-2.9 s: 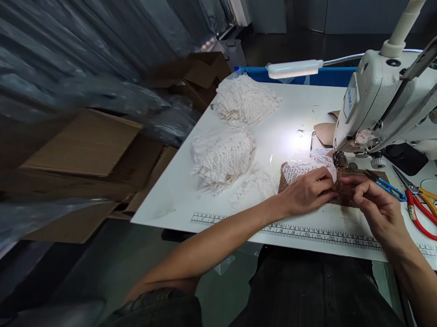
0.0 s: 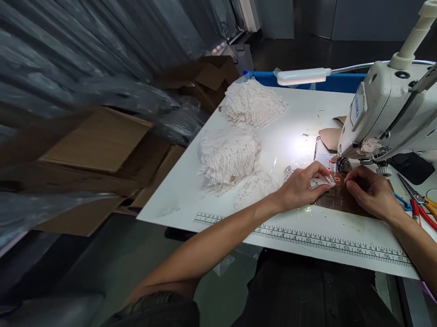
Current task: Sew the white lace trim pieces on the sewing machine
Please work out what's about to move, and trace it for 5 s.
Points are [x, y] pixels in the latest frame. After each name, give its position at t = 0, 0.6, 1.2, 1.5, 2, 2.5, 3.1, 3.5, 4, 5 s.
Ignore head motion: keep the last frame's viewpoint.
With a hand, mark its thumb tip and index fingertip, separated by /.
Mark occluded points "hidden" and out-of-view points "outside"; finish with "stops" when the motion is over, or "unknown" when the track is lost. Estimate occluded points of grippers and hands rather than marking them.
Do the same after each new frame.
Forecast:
white lace trim piece: [315, 180] [320, 181] [323, 183] [322, 184] [322, 191] [326, 194] [328, 191] [331, 196] [319, 182] [322, 184]
left hand: [331, 187]/[327, 178] [335, 194]/[332, 174] [337, 192]/[335, 177] [337, 192]/[336, 183] [335, 192]/[334, 186] [333, 189]/[327, 172] [335, 200]/[337, 167] [332, 198]/[337, 176] [319, 166]/[318, 162] [326, 172]/[327, 159]
right hand: [346, 182]/[346, 184] [334, 187]/[333, 191] [342, 182]/[341, 186] [345, 178]/[343, 186] [349, 197]/[348, 202] [356, 200]/[353, 197] [332, 200]/[331, 205] [366, 186]/[358, 194] [381, 268]/[370, 248] unknown

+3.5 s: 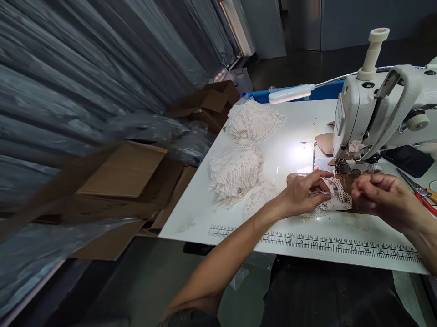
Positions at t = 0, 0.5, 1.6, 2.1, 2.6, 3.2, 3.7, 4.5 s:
white lace trim piece: [330, 196] [315, 184] [322, 187] [323, 181] [318, 181] [318, 177] [322, 177] [318, 176]
left hand: [332, 198]/[335, 177] [314, 170]/[313, 166] [324, 175]/[324, 162] [332, 199]/[331, 189] [330, 195]/[329, 192] [329, 195]/[327, 193] [330, 196]/[330, 193] [329, 196]/[330, 192]
right hand: [355, 183]/[354, 192] [383, 261]/[373, 244] unknown

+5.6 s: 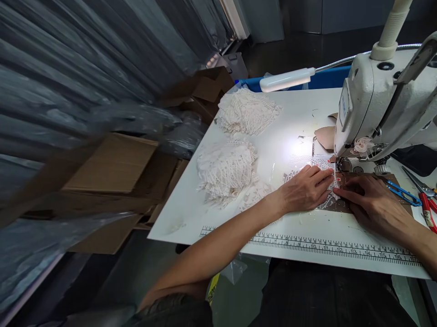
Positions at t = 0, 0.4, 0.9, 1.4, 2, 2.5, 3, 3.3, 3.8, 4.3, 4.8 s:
right hand: [349, 198]/[334, 190] [350, 188]/[338, 176] [342, 177]/[344, 177] [355, 221]/[357, 229] [345, 225]/[344, 232] [357, 195]/[342, 189] [352, 198]/[334, 191] [355, 192]/[339, 182] [347, 188]/[334, 178] [350, 196]/[334, 190] [348, 197]/[334, 190]

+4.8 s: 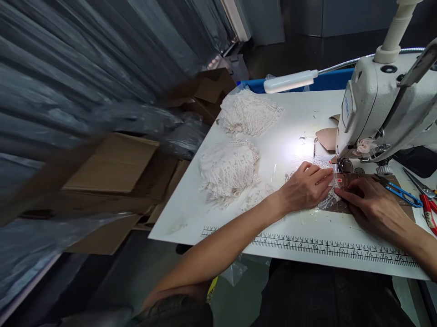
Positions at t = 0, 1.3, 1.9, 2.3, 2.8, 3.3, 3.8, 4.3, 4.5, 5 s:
white lace trim piece: [320, 175] [322, 171] [322, 167] [323, 165] [321, 165] [322, 165] [323, 164] [323, 162] stops
left hand: [330, 185]/[333, 177] [332, 181]/[335, 172] [331, 178]/[337, 171] [331, 179]/[337, 171] [332, 180]/[338, 172] [332, 180]/[339, 172] [332, 178]/[338, 174] [333, 173]/[339, 168] [332, 170]/[338, 165] [328, 165]/[331, 158]
right hand: [350, 197]/[336, 190] [348, 193]/[336, 184] [345, 191]/[335, 182] [347, 191]/[336, 182] [347, 193]/[336, 182] [348, 191]/[335, 181] [350, 191]/[336, 182] [348, 189]/[336, 177] [347, 186]/[336, 173] [360, 179]/[347, 170]

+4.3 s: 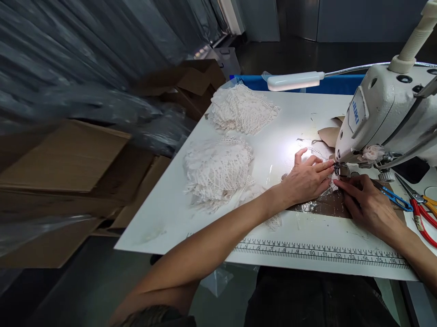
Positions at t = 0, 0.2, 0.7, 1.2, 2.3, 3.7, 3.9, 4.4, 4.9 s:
left hand: [332, 178]/[337, 172] [331, 174]/[336, 169] [328, 169]/[330, 162] [329, 177]/[329, 179] [333, 187]/[333, 182] [335, 175]/[333, 178] [335, 174]/[328, 180] [335, 177]/[332, 179] [335, 180]/[329, 183]
right hand: [346, 193]/[334, 181] [345, 190]/[334, 178] [359, 184]/[345, 174] [355, 183]/[348, 181] [348, 190]/[336, 181] [355, 185]/[341, 179] [351, 190]/[337, 181] [352, 186]/[341, 177] [348, 191]/[334, 181]

